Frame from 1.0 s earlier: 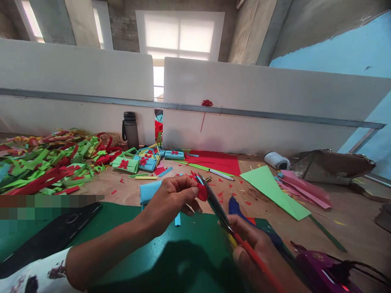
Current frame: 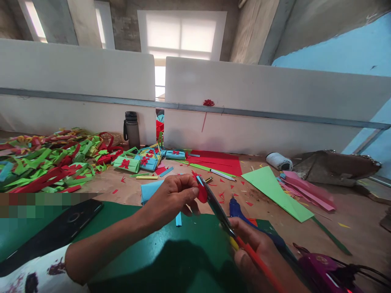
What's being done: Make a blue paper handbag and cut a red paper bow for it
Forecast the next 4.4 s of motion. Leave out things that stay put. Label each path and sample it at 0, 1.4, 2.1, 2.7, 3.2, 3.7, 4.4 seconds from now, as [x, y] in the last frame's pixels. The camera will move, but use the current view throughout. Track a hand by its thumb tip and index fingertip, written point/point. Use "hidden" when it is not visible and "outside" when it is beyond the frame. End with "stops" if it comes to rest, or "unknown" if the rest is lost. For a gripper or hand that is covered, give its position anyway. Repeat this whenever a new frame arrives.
scissors with red and yellow handles: [231, 232] [230, 232] [230, 232] [210, 206] [200, 211] stops
small red paper bow piece: [202, 193] [201, 194] [201, 193] [205, 203] [207, 223] [208, 236] [208, 239]
left hand: [204, 190]/[203, 199] [204, 192]/[200, 199] [205, 191]/[201, 198] [206, 199]/[201, 203] [209, 220]/[205, 228] [209, 232]/[209, 249] [210, 234]/[210, 249]
right hand: [235, 248]/[218, 237] [230, 246]/[219, 240] [228, 244]/[216, 238] [201, 214]/[204, 195] [200, 226]/[199, 229] [217, 235]/[212, 245] [212, 241]/[210, 248]

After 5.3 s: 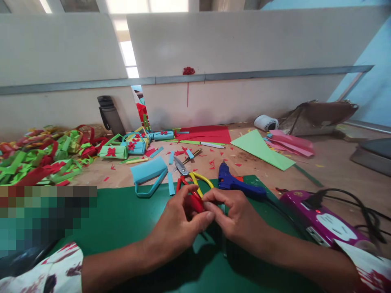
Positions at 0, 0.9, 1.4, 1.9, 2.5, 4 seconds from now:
small red paper bow piece: [195, 204] [197, 193] [194, 195] [198, 190] [199, 200] [197, 197]
left hand: [214, 212]/[201, 190] [196, 189]/[202, 204] [200, 195]/[200, 209] [205, 194]/[204, 202] [203, 202]/[202, 212] [202, 199]/[199, 211]
right hand: [204, 203]/[203, 212] [207, 196]/[206, 206] [209, 198]/[197, 192] [204, 200]/[197, 197] [198, 201]/[199, 203] [201, 203]/[194, 204]

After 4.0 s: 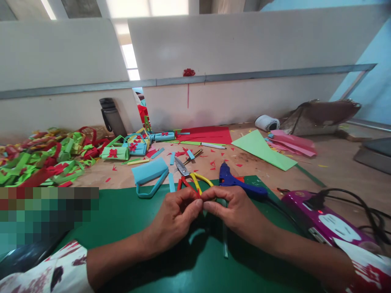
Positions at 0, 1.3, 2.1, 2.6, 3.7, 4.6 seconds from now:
small red paper bow piece: [198, 198] [203, 198] [201, 197] [202, 197] [201, 200] [190, 240]
left hand: [202, 199]/[199, 211] [210, 207]/[208, 201] [209, 206]/[208, 202] [208, 206]/[210, 201] [206, 207]/[209, 204] [206, 200]/[204, 198]
right hand: [201, 203]/[195, 204] [204, 207]/[206, 212] [204, 198]/[205, 199] [204, 197]/[203, 201] [204, 197]/[203, 201] [207, 195]/[206, 204]

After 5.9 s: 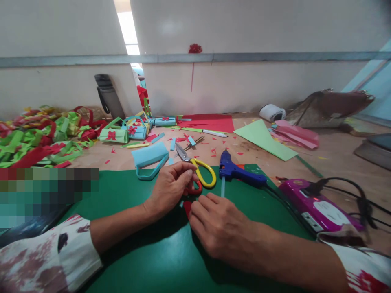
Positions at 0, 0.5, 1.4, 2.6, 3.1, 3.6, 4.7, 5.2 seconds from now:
small red paper bow piece: [189, 208] [203, 179] [200, 179] [202, 186] [200, 189] [209, 190] [195, 166] [183, 142]
left hand: [197, 170]/[199, 170] [202, 178]/[208, 174] [202, 180]/[201, 171] [206, 193]/[215, 186] [200, 195]/[216, 187] [212, 191]/[206, 198] [198, 166]/[196, 167] [186, 144]/[181, 146]
right hand: [197, 222]/[197, 225] [217, 183]/[211, 187] [210, 184]/[207, 177] [213, 183]/[208, 189] [216, 179]/[212, 183] [212, 178]/[209, 174] [233, 148]/[232, 140] [188, 173]/[189, 163]

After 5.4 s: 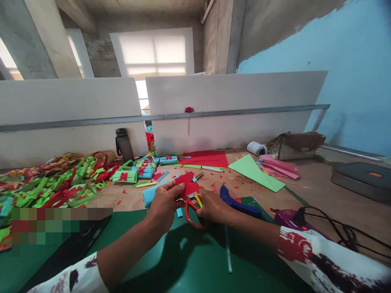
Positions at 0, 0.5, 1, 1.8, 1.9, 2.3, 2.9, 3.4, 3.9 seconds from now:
scissors with red and yellow handles: [192, 198] [214, 182] [214, 190] [215, 204] [215, 204] [215, 204] [214, 203] [213, 203] [216, 205]
small red paper bow piece: [187, 184] [180, 178] [179, 177] [182, 181] stops
left hand: [189, 184]/[184, 187] [181, 178]/[174, 181] [178, 175]/[175, 176] [183, 180]/[179, 184] [184, 180]/[180, 184] [184, 180]/[183, 183] [185, 181]/[185, 184] [183, 180]/[180, 182] [183, 180]/[181, 183]
right hand: [194, 202]/[194, 195] [213, 190]/[211, 184] unknown

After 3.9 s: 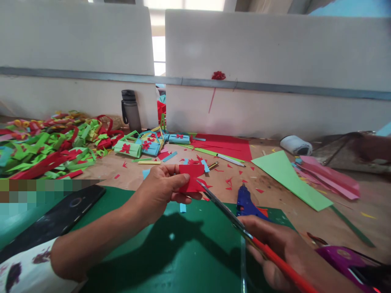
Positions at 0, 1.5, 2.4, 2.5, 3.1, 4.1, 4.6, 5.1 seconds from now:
small red paper bow piece: [192, 178] [193, 180] [193, 181] [193, 181] [191, 181] [186, 190] [189, 176] [194, 175]
left hand: [196, 176]/[192, 179] [196, 178]/[193, 182] [196, 178]/[193, 182] [196, 178]/[194, 181] [196, 182]/[193, 186] [187, 197]/[187, 202] [192, 181]/[187, 184] [198, 180]/[193, 184]
right hand: [244, 261]/[227, 226] [247, 267]/[231, 233] unknown

